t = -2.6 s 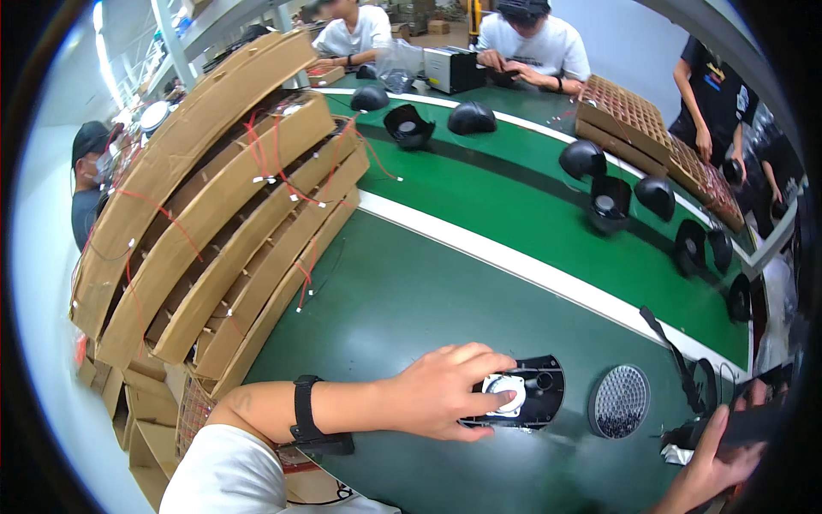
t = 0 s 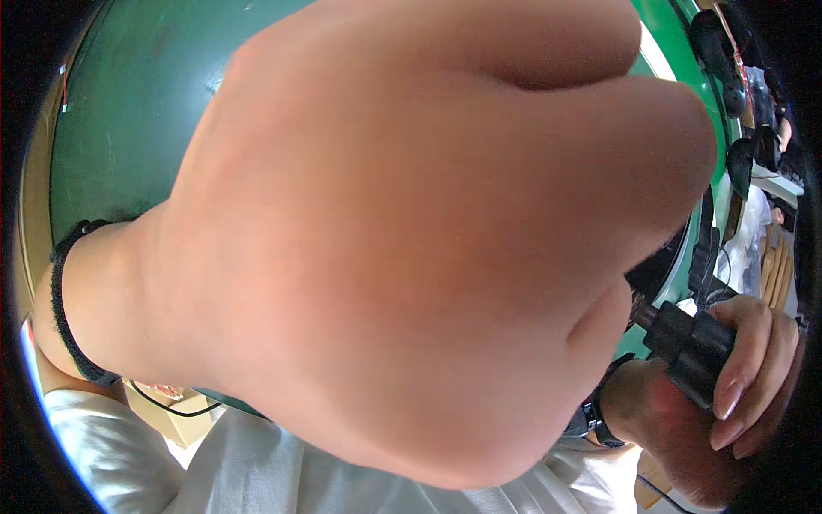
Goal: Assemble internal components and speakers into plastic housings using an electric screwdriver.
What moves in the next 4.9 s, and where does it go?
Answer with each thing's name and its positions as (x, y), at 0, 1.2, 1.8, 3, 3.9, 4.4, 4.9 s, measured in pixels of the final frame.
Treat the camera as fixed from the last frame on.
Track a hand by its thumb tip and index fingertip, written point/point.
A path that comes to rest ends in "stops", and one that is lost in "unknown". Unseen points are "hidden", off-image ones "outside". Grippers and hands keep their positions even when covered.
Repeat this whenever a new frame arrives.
electric screwdriver: hidden (759, 369) (761, 333) (751, 409) (720, 382) (708, 371) (709, 375)
black housing with speaker: (655, 267) (578, 223) (489, 167) (578, 235) (607, 238) (612, 242) (617, 242)
left hand: (449, 238)/(525, 198) (493, 258)/(576, 246) (460, 334)/(484, 165) (516, 287)/(597, 215) (505, 234)/(603, 212) (496, 240)/(603, 208) (479, 238)/(593, 201)

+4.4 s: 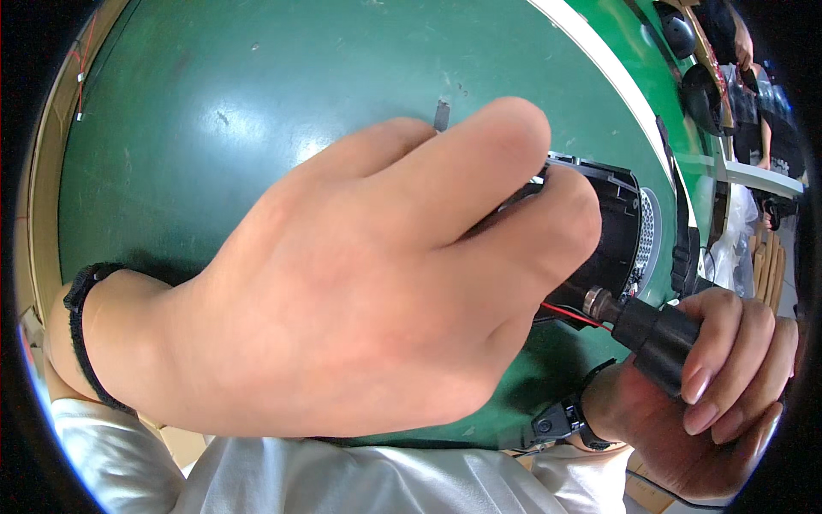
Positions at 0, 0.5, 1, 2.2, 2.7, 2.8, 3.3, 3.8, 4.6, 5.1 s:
black housing with speaker: (565, 244) (570, 243) (574, 249) (561, 251) (454, 44) outside hidden hidden hidden hidden
black housing with speaker: hidden hidden hidden outside outside outside outside hidden (170, 14) (111, 46)
left hand: (460, 248)/(546, 213) (445, 247)/(535, 208) (436, 246)/(526, 199) (469, 283)/(584, 227) (342, 83)/outside (300, 47)/outside (323, 63)/outside (325, 80)/(352, 8) (355, 205)/(392, 186) (294, 56)/(329, 8)

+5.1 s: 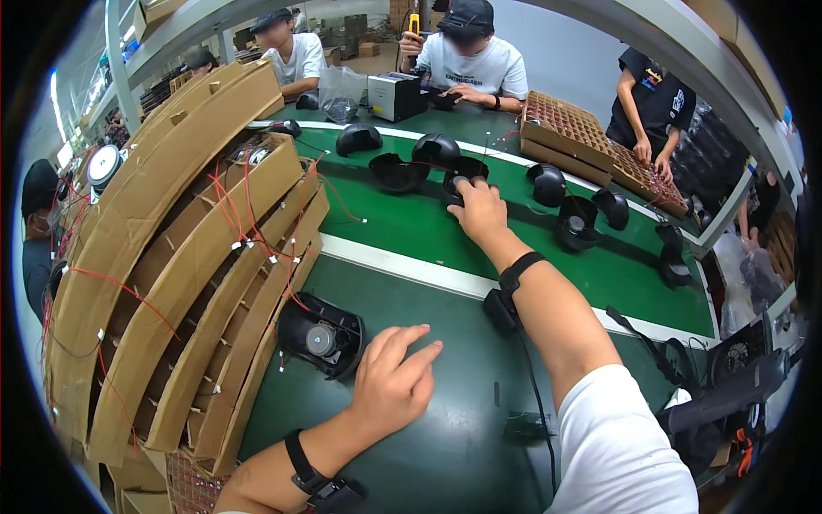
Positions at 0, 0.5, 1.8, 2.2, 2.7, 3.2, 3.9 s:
electric screwdriver: (730, 392) (730, 392) (730, 392) (730, 392) (701, 377) (679, 366) (655, 386)
black housing with speaker: (465, 184) (386, 294) (375, 323) stops
black housing with speaker: (577, 225) (577, 225) (519, 423) (518, 418) (523, 416) (546, 405) (558, 400)
left hand: (422, 368)/(434, 348) (393, 364)/(404, 328) (499, 445)/(519, 409) (501, 444)/(513, 409) (506, 443)/(516, 408) (496, 428)/(504, 391) (499, 431)/(512, 389)
right hand: (453, 209)/(462, 190) (412, 348)/(408, 320) (532, 462)/(541, 419) (531, 471)/(562, 403) (575, 486)/(630, 423) (701, 338)/(700, 309) (653, 372)/(660, 342)

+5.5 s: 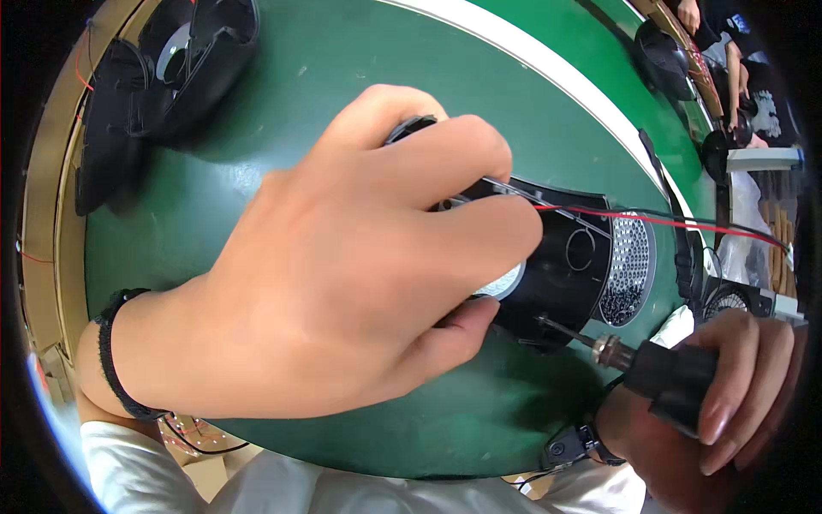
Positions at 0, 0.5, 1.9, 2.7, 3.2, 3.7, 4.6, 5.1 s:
electric screwdriver: (681, 379) (653, 350) (655, 333) (643, 327) (648, 326) (738, 357) (741, 287) (733, 292)
black housing with speaker: (514, 251) hidden hidden hidden hidden (508, 265) (490, 272) (513, 264)

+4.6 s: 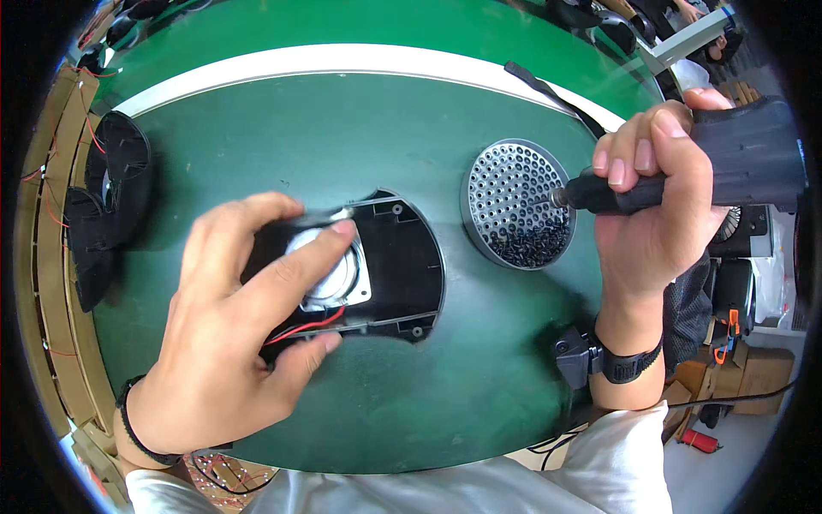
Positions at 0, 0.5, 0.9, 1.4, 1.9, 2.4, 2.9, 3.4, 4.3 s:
electric screwdriver: (700, 167) (681, 172) (678, 172) (620, 231) (482, 333) (460, 315) (429, 322) (780, 334) hidden
black housing with speaker: (340, 267) (347, 248) (344, 251) (293, 261) (287, 266) (248, 266) (199, 283) (192, 327) outside
left hand: (307, 345)/(331, 238) (333, 322)/(327, 210) (363, 341)/(347, 227) (357, 310)/(397, 234) (337, 296)/(381, 245) (348, 281)/(377, 243) (346, 258)/(366, 236) (373, 320)/(399, 229) (288, 260)/(255, 172)

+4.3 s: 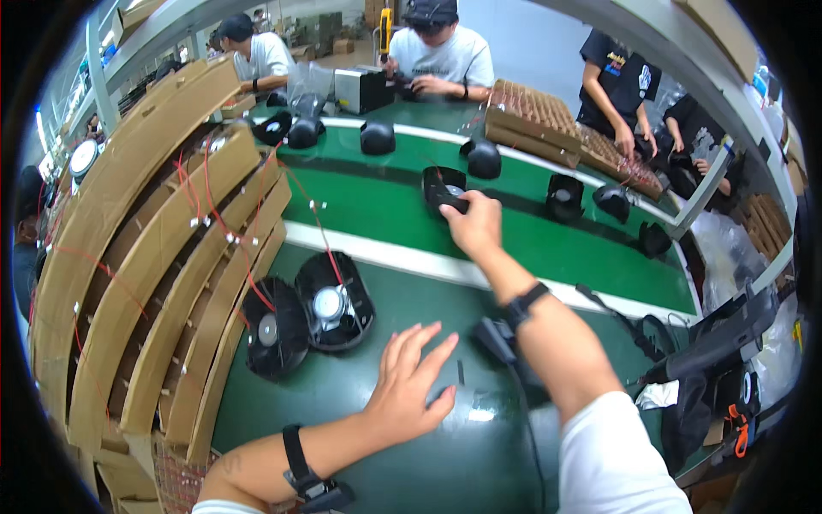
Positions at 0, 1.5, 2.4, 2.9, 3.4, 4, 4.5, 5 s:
electric screwdriver: (719, 341) (719, 341) (719, 341) (676, 333) (643, 326) (628, 339) (638, 339) (732, 355)
black housing with speaker: (444, 193) (428, 159) (428, 159) hidden hidden hidden hidden hidden
black housing with speaker: (565, 197) (486, 390) (490, 408) (482, 396) (478, 396) (486, 390) (489, 397) (497, 385)
left hand: (448, 391)/(450, 339) (465, 399)/(465, 371) (486, 431)/(491, 397) (478, 421)/(481, 383) (463, 425)/(465, 388) (454, 423)/(457, 383) (464, 428)/(467, 388) (472, 418)/(479, 379)
right hand: (442, 214)/(459, 202) (493, 422)/(515, 352) (505, 444)/(524, 400) unknown

